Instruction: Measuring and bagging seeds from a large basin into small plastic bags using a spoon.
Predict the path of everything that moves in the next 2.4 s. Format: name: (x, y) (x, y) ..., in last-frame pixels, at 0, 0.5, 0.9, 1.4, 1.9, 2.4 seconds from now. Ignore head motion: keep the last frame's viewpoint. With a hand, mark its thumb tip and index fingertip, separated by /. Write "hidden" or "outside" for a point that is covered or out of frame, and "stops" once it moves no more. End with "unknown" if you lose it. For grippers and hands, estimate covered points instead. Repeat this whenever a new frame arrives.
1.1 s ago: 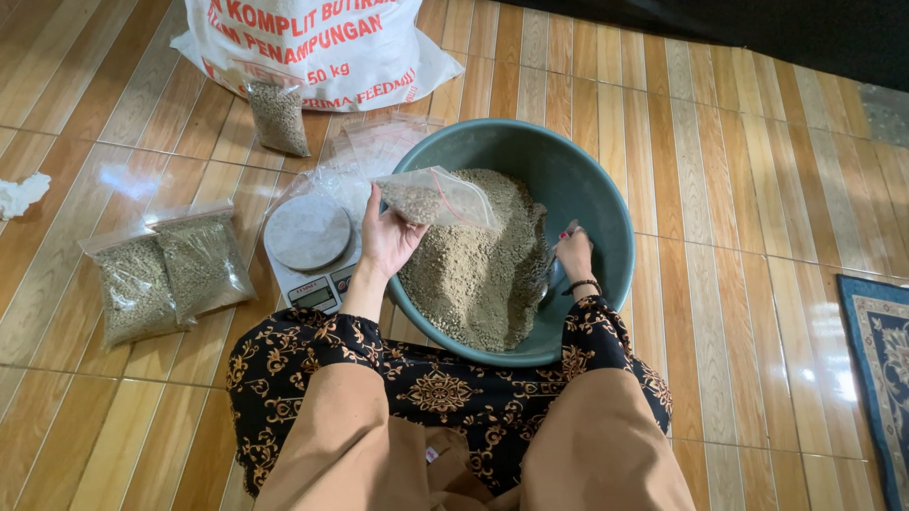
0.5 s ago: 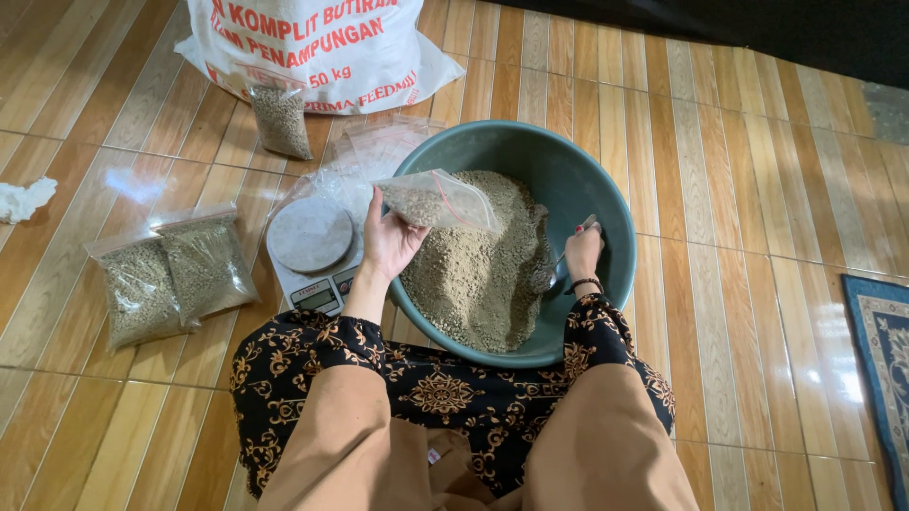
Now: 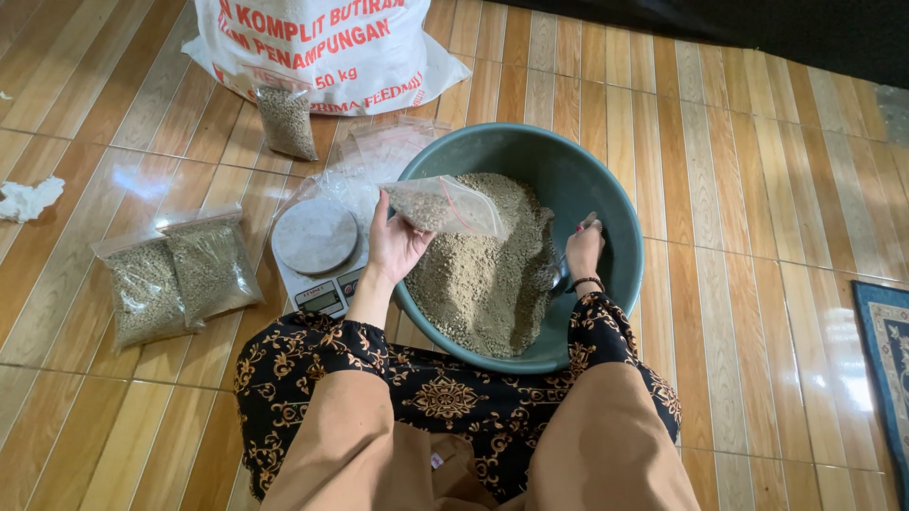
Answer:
small clear plastic bag of seeds: (442, 207) (441, 208) (440, 208) (439, 205) (443, 206) (468, 197)
metal spoon: (567, 258) (561, 249) (574, 219) (549, 184) (476, 201) (497, 171)
left hand: (382, 192)/(418, 198) (381, 193)/(416, 198) (381, 195)/(413, 200) (383, 198)/(416, 201) (417, 219)/(421, 212) (441, 196)/(454, 232)
right hand: (582, 229)/(584, 226) (584, 223)/(579, 224) (611, 191)/(603, 187) (591, 163)/(588, 155) (502, 194)/(491, 192) (508, 156)/(496, 160)

